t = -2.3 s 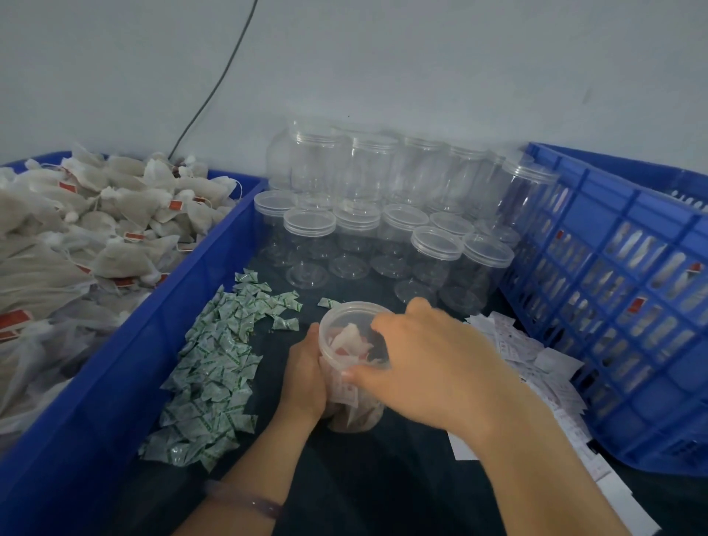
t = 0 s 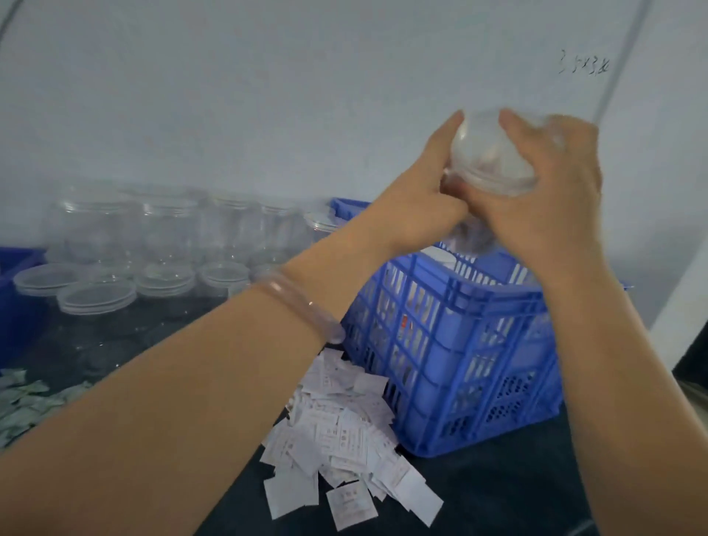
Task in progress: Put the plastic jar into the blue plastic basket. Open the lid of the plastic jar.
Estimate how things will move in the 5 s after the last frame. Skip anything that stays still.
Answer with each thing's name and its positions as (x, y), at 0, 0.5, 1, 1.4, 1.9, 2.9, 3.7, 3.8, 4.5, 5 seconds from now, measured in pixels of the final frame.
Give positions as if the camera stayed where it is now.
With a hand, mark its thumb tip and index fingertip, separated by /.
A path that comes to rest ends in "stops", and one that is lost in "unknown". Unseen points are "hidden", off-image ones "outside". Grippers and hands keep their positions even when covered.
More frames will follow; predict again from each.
clear plastic jar: (485, 193) (471, 263) hidden hidden hidden hidden hidden hidden hidden hidden
clear round plastic lid: (500, 149) (474, 253) hidden hidden hidden hidden hidden hidden hidden hidden
clear plastic jar: (253, 322) (253, 322) (253, 322) (260, 326) (164, 405) (138, 460) stops
clear round plastic lid: (255, 295) (255, 295) (255, 295) (257, 295) (168, 351) (120, 399) (113, 401) (117, 400) (118, 402) (98, 410)
right hand: (441, 180)/(497, 113) (441, 259)/(460, 256) (427, 226)/(441, 230) (252, 317)/(258, 296) (168, 361)/(164, 342) (20, 440)/(102, 372) (10, 444)/(55, 378) (34, 450)/(81, 378) (50, 456)/(71, 377) (53, 446)/(16, 378)

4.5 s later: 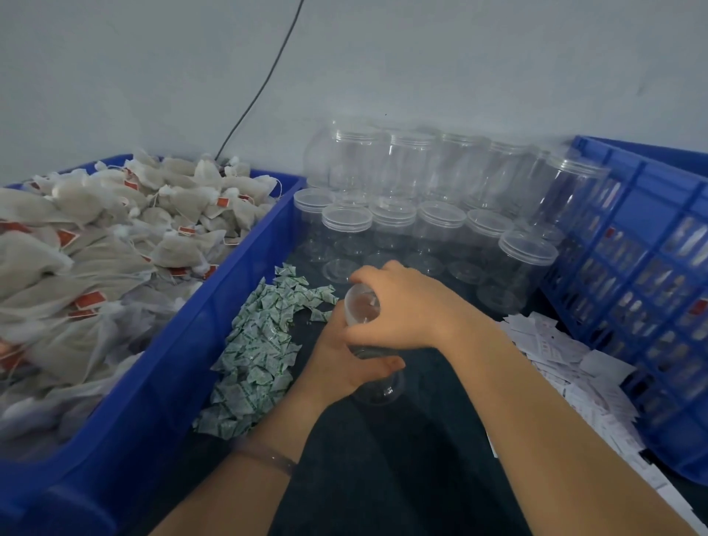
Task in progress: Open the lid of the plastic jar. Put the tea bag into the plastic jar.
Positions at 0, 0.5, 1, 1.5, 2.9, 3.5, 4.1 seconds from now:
clear plastic jar: (377, 356) (377, 356) (382, 347) (356, 339) (322, 325) stops
clear round plastic lid: (377, 306) (376, 307) (442, 306) (398, 334) stops
white tea bag with red tag: hidden hidden hidden hidden (251, 206) (312, 334) (311, 336)
left hand: (400, 361)/(379, 304) (400, 363)/(377, 306) (400, 367)/(375, 305) (383, 353)/(344, 294) (241, 176)/(257, 170) (267, 213)/(285, 210) (204, 269)/(201, 264)
right hand: (341, 332)/(345, 278) (356, 325)/(325, 268) (437, 277)/(460, 279) (395, 308)/(392, 297) (286, 352)/(339, 278) stops

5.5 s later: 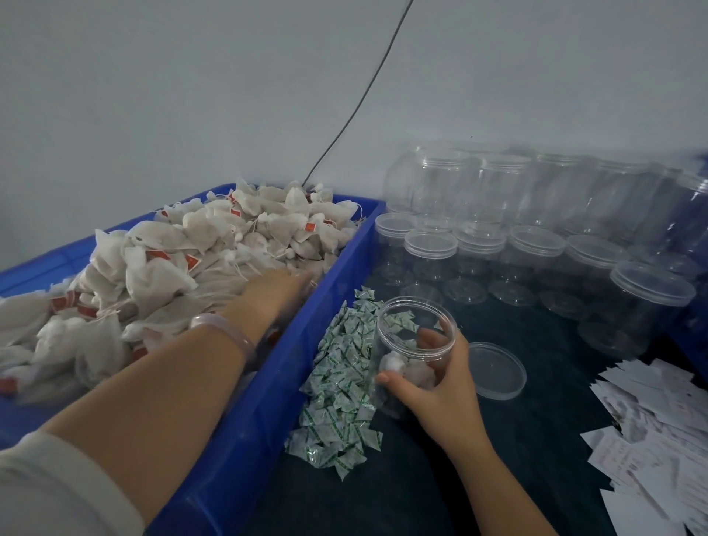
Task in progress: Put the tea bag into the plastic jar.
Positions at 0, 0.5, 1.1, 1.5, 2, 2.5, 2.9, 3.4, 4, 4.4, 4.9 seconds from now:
white tea bag with red tag: hidden (346, 230) (415, 321) (411, 344) (410, 343) (411, 343) hidden hidden hidden hidden hidden
white tea bag with red tag: hidden hidden hidden hidden hidden (335, 233) (410, 343) (408, 347) (409, 344) hidden hidden
white tea bag with red tag: hidden hidden hidden hidden hidden hidden hidden hidden (315, 253) (412, 315) (423, 342)
left hand: (301, 292)/(310, 276) (333, 215)/(336, 213) (409, 306)/(423, 303) (311, 277)/(317, 283) (289, 289)/(294, 291) (325, 214)/(337, 207) (429, 310)/(444, 306) (283, 326)/(287, 321) (316, 212)/(330, 212) (415, 295)/(426, 271) (419, 327)/(443, 335)
right hand: (376, 384)/(431, 312) (377, 381)/(432, 312) (376, 380)/(426, 310) (377, 385)/(422, 313) (372, 382)/(428, 316) (376, 385)/(420, 313) (379, 382)/(423, 315) (376, 386)/(426, 314) (378, 385)/(431, 314) (374, 379)/(423, 312) (377, 380)/(414, 329)

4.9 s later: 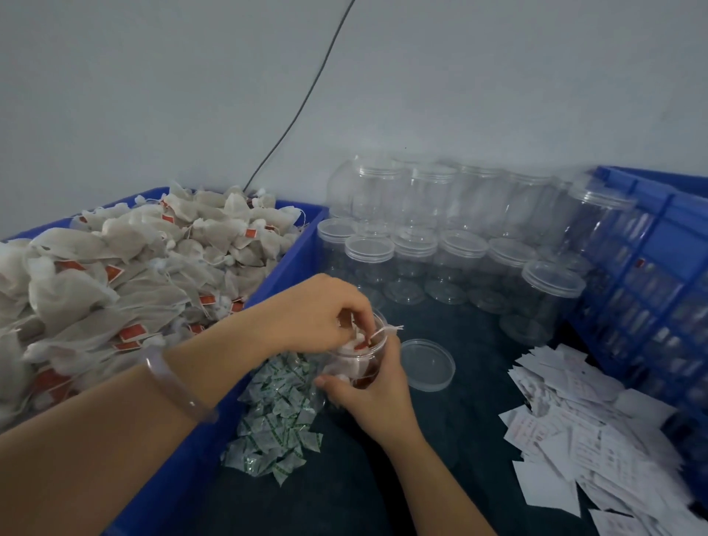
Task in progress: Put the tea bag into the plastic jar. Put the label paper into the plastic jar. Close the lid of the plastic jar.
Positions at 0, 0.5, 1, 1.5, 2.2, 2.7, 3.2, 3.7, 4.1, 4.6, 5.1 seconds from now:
clear plastic jar: (354, 365) (411, 367) (406, 384) (413, 388) (410, 382) (410, 382) (408, 380) (408, 380) (402, 383) stops
clear round plastic lid: (426, 365) (426, 365) (426, 365) (426, 365) (426, 365) (426, 365) (426, 365) (442, 352) (408, 348) stops
white tea bag with red tag: (358, 341) (411, 358) (404, 378) (413, 379) (410, 375) (409, 375) (407, 378) (408, 377) hidden hidden hidden
small green sachet: hidden hidden (345, 325) (365, 336) (406, 359) (405, 360) hidden hidden hidden hidden hidden
white label paper: hidden hidden hidden hidden (518, 422) (511, 367) (409, 356) (412, 357) (410, 360) hidden hidden
left hand: (354, 327)/(377, 334) (350, 256)/(368, 257) (347, 328)/(349, 331) (439, 331)/(441, 342) (424, 408)/(393, 325) (428, 413)/(400, 331) (430, 412)/(399, 329) (429, 409)/(398, 330) (428, 393)/(400, 330) (424, 401)/(399, 335) (428, 400)/(400, 338)
right hand: (315, 382)/(350, 330) (380, 391)/(426, 316) (378, 421)/(410, 351) (381, 411)/(415, 340) (513, 438)/(523, 438) (486, 359)/(513, 350) (462, 308)/(437, 318) (447, 339)/(460, 328) (374, 381)/(388, 345) (375, 377)/(359, 322) (368, 377)/(355, 329)

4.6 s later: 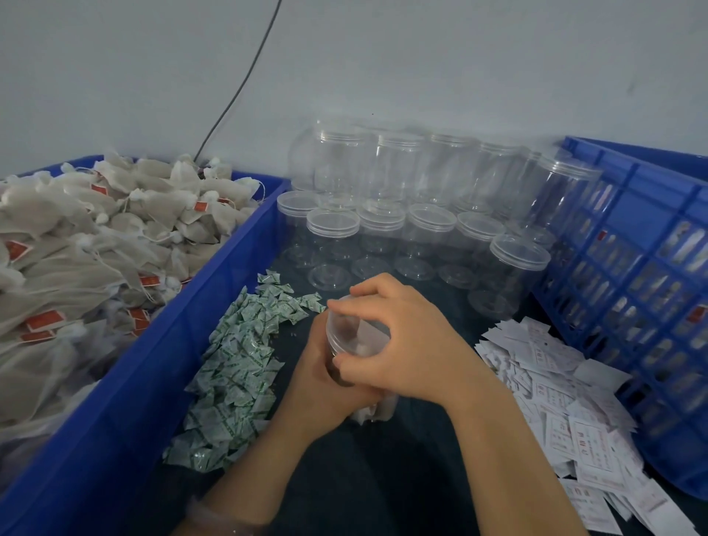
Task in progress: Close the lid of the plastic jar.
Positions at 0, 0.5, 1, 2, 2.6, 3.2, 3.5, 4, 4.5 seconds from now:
clear round plastic lid: (366, 327) (365, 328) (365, 327) (363, 327) (365, 326) (363, 329) (365, 334) (370, 337) (372, 341)
left hand: (388, 381)/(361, 314) (391, 380)/(362, 317) (387, 379)/(358, 319) (389, 386)/(360, 315) (388, 373)/(366, 337) (359, 369)/(363, 315) (387, 384)/(362, 320) (386, 386)/(362, 319) (383, 404)/(355, 310)
right hand: (333, 359)/(316, 301) (326, 360)/(311, 309) (298, 348)/(318, 308) (312, 353)/(299, 317) (304, 328)/(319, 298) (314, 345)/(308, 295) (334, 347)/(324, 296) (362, 370)/(362, 311) (339, 388)/(382, 292)

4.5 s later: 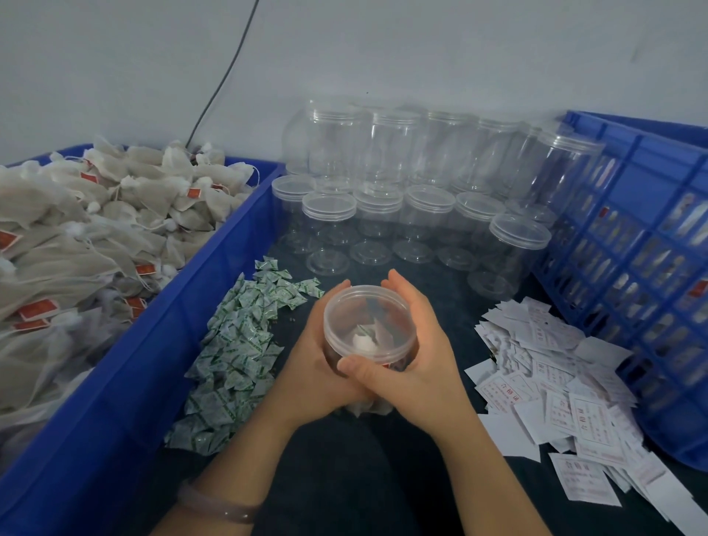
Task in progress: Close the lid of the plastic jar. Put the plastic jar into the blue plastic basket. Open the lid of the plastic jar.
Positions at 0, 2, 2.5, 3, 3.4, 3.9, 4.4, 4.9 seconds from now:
clear plastic jar: (368, 354) outside outside outside (686, 136) (657, 144) (695, 130) hidden
clear round plastic lid: (370, 322) outside outside outside (692, 114) (666, 127) (672, 133) (672, 133)
clear plastic jar with lid: (553, 179) (553, 179) (553, 179) (553, 179) (553, 179) (553, 179) (534, 178) (543, 178)
right hand: (338, 370)/(380, 273) outside outside outside (664, 134)/(691, 122) (671, 134)/(658, 145) (643, 48)/(640, 57) (616, 109)/(609, 108)

